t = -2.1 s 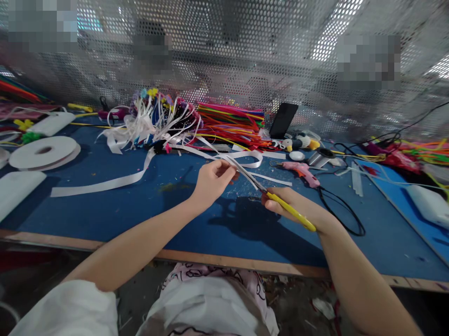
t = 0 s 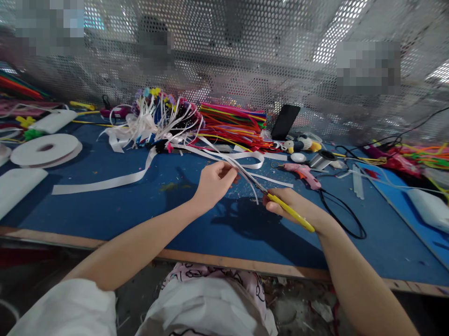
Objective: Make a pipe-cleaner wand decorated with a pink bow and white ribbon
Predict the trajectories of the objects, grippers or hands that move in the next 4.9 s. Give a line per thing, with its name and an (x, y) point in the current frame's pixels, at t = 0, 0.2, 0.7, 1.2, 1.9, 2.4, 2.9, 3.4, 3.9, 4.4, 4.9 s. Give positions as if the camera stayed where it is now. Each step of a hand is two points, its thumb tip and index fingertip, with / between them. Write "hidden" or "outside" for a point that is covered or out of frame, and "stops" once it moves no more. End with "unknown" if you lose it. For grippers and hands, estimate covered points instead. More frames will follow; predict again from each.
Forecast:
narrow white ribbon strip: (232, 163) (233, 164) (233, 163) (234, 165) (234, 165) (236, 167) (238, 169) (240, 169) (244, 176) (242, 172) (244, 175)

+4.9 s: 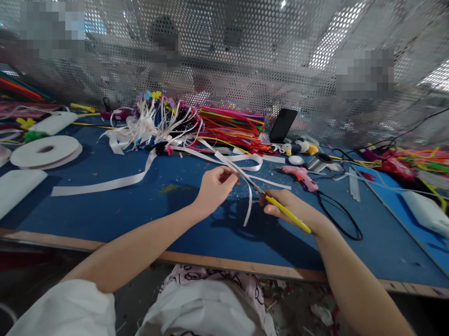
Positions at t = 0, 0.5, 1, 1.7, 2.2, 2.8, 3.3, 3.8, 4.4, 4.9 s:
narrow white ribbon strip: (243, 177) (242, 177) (243, 177) (245, 179) (244, 180) (246, 182) (245, 186) (248, 189) (249, 194) (251, 197)

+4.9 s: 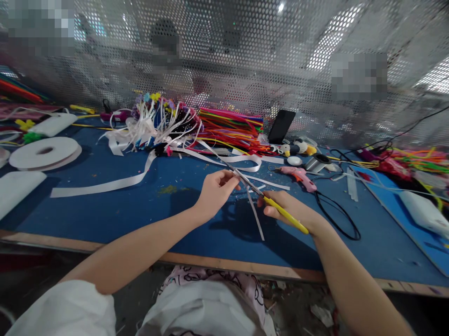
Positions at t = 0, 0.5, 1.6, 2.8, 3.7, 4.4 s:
yellow-handled scissors: (265, 198) (266, 198) (285, 191) (248, 159) stops
narrow white ribbon strip: (250, 198) (254, 201) (204, 203) (191, 209) (187, 192) (188, 200)
narrow white ribbon strip: hidden hidden (240, 189) (231, 185) hidden (230, 184)
black pipe-cleaner wand with pink bow: hidden hidden hidden (161, 152) (161, 152) (230, 72)
left hand: (240, 176)/(239, 183) (241, 181)/(241, 186) (218, 167)/(212, 168) (204, 171)/(205, 181) (191, 161)/(184, 167) (197, 167)/(189, 172)
right hand: (264, 210)/(262, 210) (264, 211)/(264, 209) (277, 198)/(292, 199) (245, 158)/(249, 154) (177, 154)/(175, 155) (232, 46)/(227, 54)

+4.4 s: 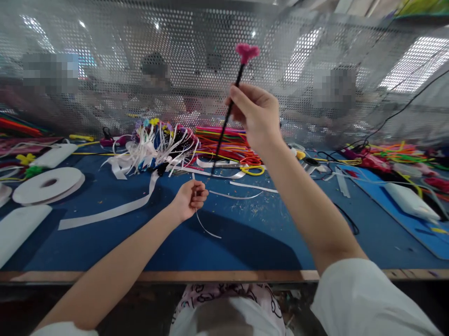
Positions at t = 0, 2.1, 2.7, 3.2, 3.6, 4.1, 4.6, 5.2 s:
narrow white ribbon strip: (198, 217) (247, 239) (231, 230) (242, 213) (244, 212) stops
black pipe-cleaner wand with pink bow: (229, 110) (216, 234) stops
pink hot glue gun: hidden hidden (298, 170) (295, 171) (275, 182) (266, 188) stops
left hand: (203, 184)/(197, 189) (273, 216)/(277, 225) (261, 211)/(259, 216) (251, 211)/(249, 212) (250, 211)/(245, 209) stops

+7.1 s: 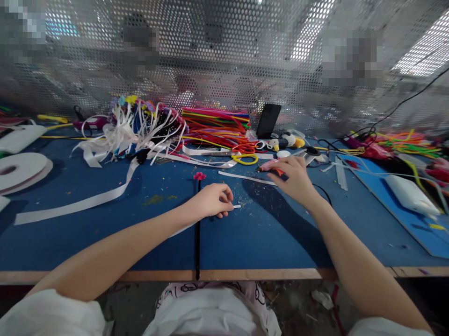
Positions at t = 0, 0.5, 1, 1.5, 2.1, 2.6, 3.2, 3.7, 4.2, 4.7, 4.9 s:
narrow white ribbon strip: (232, 207) (233, 204) (232, 200) (226, 195) (225, 193) (220, 185) (218, 183) stops
left hand: (235, 208)/(231, 203) (234, 205)/(230, 200) (235, 200)/(229, 196) (230, 194)/(220, 192) (229, 192)/(219, 190) (223, 186)/(213, 185) (219, 183)/(210, 182) stops
right hand: (269, 176)/(268, 171) (242, 203)/(239, 203) (241, 205)/(240, 204) (248, 193)/(248, 196) (262, 173)/(260, 175) (273, 168)/(275, 161) (262, 174)/(259, 173) (255, 181)/(262, 184) (257, 181)/(258, 182) (256, 178)/(264, 183) (255, 179)/(267, 185)

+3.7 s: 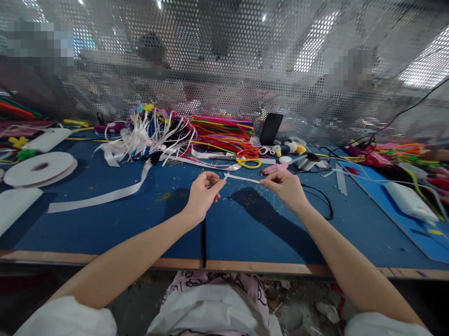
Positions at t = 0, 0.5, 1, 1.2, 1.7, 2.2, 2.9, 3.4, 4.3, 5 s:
narrow white ribbon strip: (224, 180) (224, 180) (225, 181) (225, 181) (224, 180) (228, 182) (219, 214) (283, 216) (251, 205) (251, 209)
black pipe-cleaner wand with pink bow: (203, 226) (203, 226) (203, 226) (203, 226) (203, 226) (203, 226) (203, 226) (205, 222) (231, 246) (242, 247)
left hand: (227, 180)/(218, 180) (227, 180)/(218, 180) (227, 181)/(218, 181) (227, 181)/(219, 181) (226, 180)/(218, 180) (232, 183)/(222, 180) (231, 180)/(226, 178) (207, 179)/(208, 182) (228, 186)/(233, 187) (232, 190)/(235, 192)
right hand: (259, 180)/(265, 184) (261, 181)/(262, 182) (260, 179)/(267, 184) (259, 179)/(270, 185) (260, 183)/(255, 185) (254, 183)/(249, 184) (247, 190)/(247, 192) (291, 193)/(276, 196) (241, 189)/(235, 190) (240, 191)/(236, 189)

